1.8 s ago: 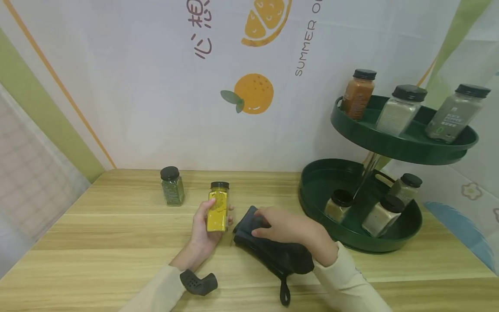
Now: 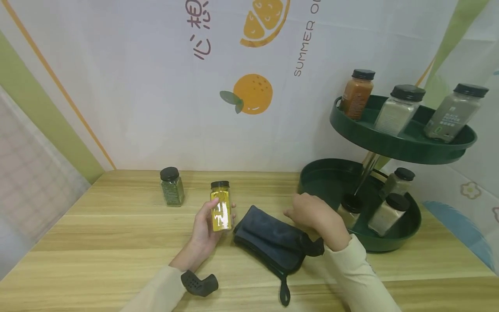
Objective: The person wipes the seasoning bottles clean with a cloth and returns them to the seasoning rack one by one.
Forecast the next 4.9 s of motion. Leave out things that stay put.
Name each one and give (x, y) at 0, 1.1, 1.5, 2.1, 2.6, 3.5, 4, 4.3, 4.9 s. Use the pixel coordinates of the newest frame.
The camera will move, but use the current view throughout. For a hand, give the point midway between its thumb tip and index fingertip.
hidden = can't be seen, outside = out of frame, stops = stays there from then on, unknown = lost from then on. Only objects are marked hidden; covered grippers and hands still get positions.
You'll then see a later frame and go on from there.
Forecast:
yellow spice jar with black lid: (221, 207) (315, 177) (311, 187) (319, 193) (320, 192) (353, 211) stops
left hand: (217, 198) (307, 176) (309, 187) (316, 194) (310, 202) (310, 200) (282, 176) (223, 163) (162, 175)
right hand: (287, 213) (313, 214) (315, 216) (316, 216) (318, 219) (317, 218) (307, 216) (308, 214) (328, 218)

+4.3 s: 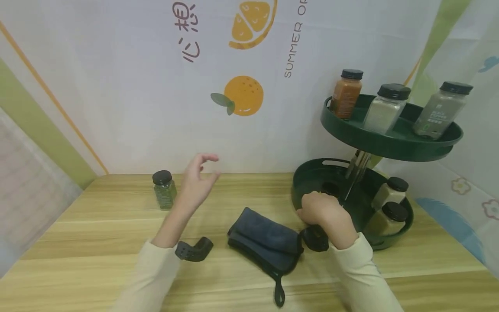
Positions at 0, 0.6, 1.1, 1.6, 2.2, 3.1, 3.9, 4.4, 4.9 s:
dark blue cloth: (266, 242) (266, 242) (266, 242) (251, 238) (250, 229) (259, 185) (257, 206) (250, 206) (249, 213)
green herb jar with black lid: (165, 191) (165, 191) (165, 189) (171, 190) (201, 186) (234, 211) (232, 220) (231, 225) (230, 228)
left hand: (214, 165) (155, 178) (164, 185) (168, 183) (198, 180) (241, 208) (241, 220) (244, 223) (244, 225)
right hand: (301, 214) (320, 218) (251, 237) (245, 247) (253, 229) (262, 188) (263, 201) (257, 200) (257, 208)

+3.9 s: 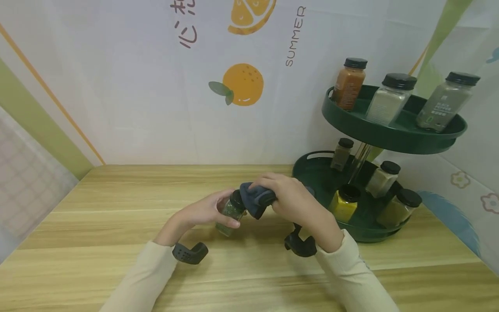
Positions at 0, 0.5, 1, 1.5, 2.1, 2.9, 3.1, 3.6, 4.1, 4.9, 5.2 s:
dark blue cloth: (257, 199) (249, 199) (248, 207) (266, 201) (246, 204) (260, 201) (263, 196) (244, 198) (253, 199) (250, 191) (246, 200)
right hand: (262, 194) (256, 193) (256, 201) (268, 195) (252, 201) (263, 198) (266, 193) (251, 195) (258, 196) (249, 186) (252, 195)

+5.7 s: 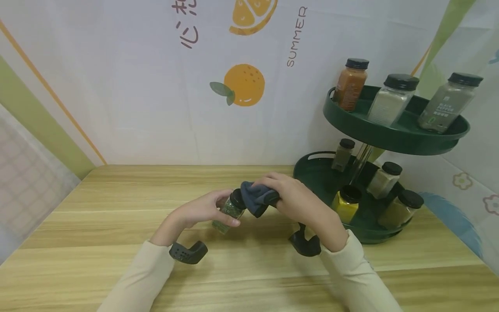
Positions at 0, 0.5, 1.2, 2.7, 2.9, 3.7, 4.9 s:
dark blue cloth: (258, 198) (258, 190) (255, 198) (265, 199) (267, 198) (255, 199) (265, 188)
green herb jar with black lid: (230, 211) (230, 210) (230, 212) (233, 211) (234, 208) (231, 214) (232, 201)
left hand: (239, 214) (240, 212) (241, 211) (241, 215) (240, 213) (244, 212) (237, 197)

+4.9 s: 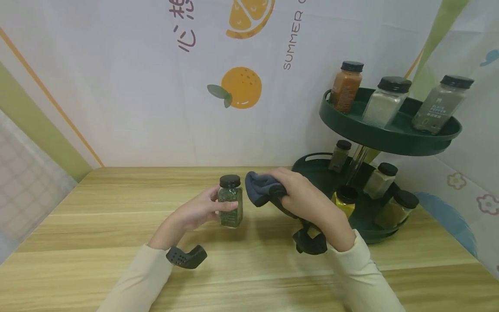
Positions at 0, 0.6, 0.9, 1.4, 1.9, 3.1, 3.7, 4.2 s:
dark blue cloth: (263, 189) (246, 196) (241, 207) (254, 211) (250, 194) (256, 212) (243, 204) (260, 213)
left hand: (235, 198) (234, 205) (231, 209) (226, 210) (228, 209) (225, 205) (229, 208) (226, 204)
right hand: (263, 186) (247, 193) (245, 205) (256, 205) (253, 192) (260, 209) (248, 203) (264, 209)

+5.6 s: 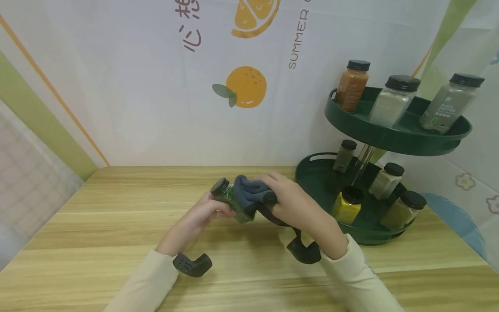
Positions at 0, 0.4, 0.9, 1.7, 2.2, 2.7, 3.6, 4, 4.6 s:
dark blue cloth: (253, 196) (247, 203) (265, 212) (254, 199) (268, 210) (246, 202) (264, 211) (243, 212) (267, 221)
green herb jar with black lid: (230, 198) (225, 193) (230, 197) (231, 196) (234, 200) (239, 212) (237, 213) (226, 206) (234, 208)
left hand: (232, 203) (232, 204) (225, 197) (237, 202) (232, 200) (236, 208) (233, 215) (232, 215) (229, 210)
right hand: (256, 194) (249, 202) (268, 209) (258, 197) (272, 205) (245, 197) (266, 207) (247, 210) (270, 216)

